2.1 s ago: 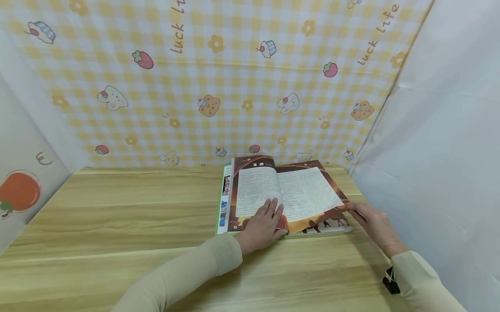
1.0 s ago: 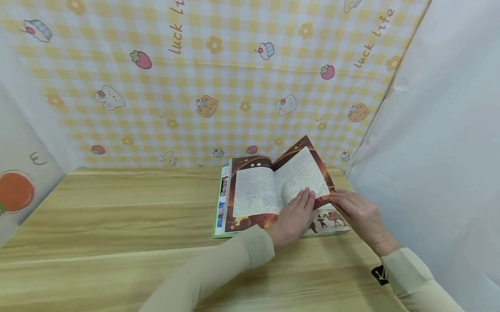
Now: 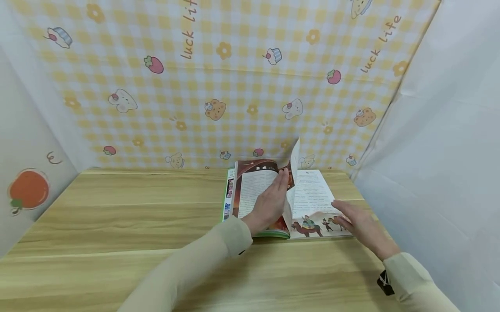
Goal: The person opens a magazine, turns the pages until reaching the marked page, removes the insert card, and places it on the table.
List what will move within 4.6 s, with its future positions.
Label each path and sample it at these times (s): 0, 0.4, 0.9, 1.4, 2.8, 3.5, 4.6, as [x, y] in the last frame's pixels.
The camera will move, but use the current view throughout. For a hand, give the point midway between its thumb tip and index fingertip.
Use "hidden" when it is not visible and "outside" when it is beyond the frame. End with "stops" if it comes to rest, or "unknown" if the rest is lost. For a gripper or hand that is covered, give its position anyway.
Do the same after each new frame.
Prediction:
left hand: [283, 181] [267, 190] [260, 206] [253, 218] [254, 226] stops
right hand: [332, 213] [335, 227] [335, 229] [335, 229] [336, 229] [342, 228] [349, 217]

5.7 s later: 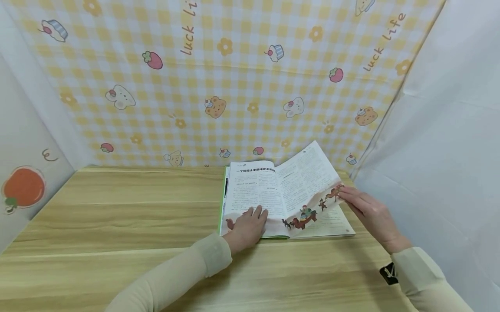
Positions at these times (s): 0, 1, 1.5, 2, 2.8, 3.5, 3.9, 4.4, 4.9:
left hand: [263, 221] [298, 208] [312, 197] [299, 183] [270, 195] [260, 210] [254, 216] [252, 224] [264, 224]
right hand: [342, 200] [320, 192] [315, 191] [324, 191] [341, 227] [339, 230] [340, 231] [341, 231] [345, 231]

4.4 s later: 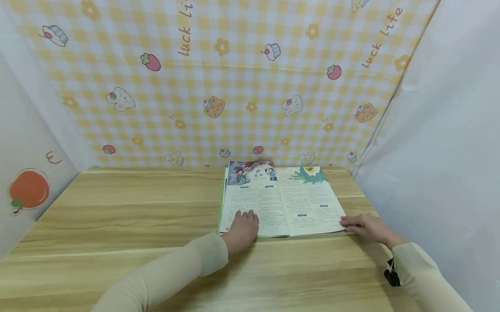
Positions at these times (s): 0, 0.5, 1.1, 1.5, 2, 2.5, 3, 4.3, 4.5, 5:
left hand: [252, 223] [264, 222] [294, 220] [304, 226] [319, 224] [326, 213] [304, 197] [280, 206] [274, 206] [260, 214]
right hand: [341, 229] [345, 229] [345, 225] [346, 220] [346, 216] [347, 211] [339, 222] stops

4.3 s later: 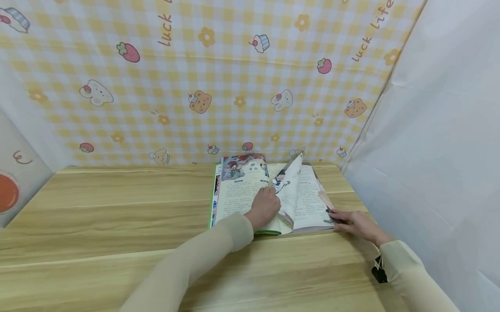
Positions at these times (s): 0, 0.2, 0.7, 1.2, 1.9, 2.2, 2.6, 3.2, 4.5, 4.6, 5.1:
left hand: [271, 205] [265, 205] [251, 213] [250, 215] [249, 219] [244, 223] [241, 226] [239, 233] [269, 223] [270, 223] [291, 224]
right hand: [330, 222] [330, 222] [331, 223] [330, 223] [331, 222] [331, 220] [332, 220] [332, 221] [336, 223] [337, 222] [340, 216]

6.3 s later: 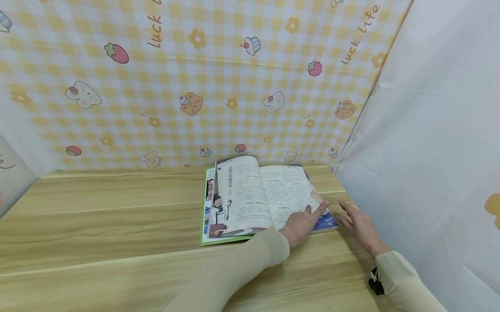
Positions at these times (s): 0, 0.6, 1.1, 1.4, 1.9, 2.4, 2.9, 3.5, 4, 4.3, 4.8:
left hand: [316, 213] [294, 207] [290, 210] [296, 212] [301, 222] [296, 223] [288, 222] [278, 221] [261, 226] [252, 228] [246, 226]
right hand: [337, 211] [322, 224] stops

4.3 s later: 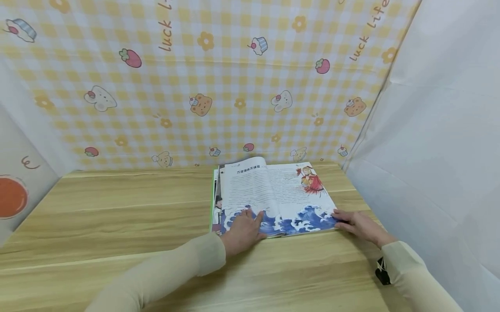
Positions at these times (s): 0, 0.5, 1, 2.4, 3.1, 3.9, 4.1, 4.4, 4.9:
left hand: [262, 225] [256, 224] [256, 221] [273, 220] [293, 227] [316, 221] [322, 218] [323, 213] [323, 211]
right hand: [332, 221] [333, 221] [333, 221] [340, 221] [341, 220] [341, 216] [341, 216] [343, 209] [334, 222]

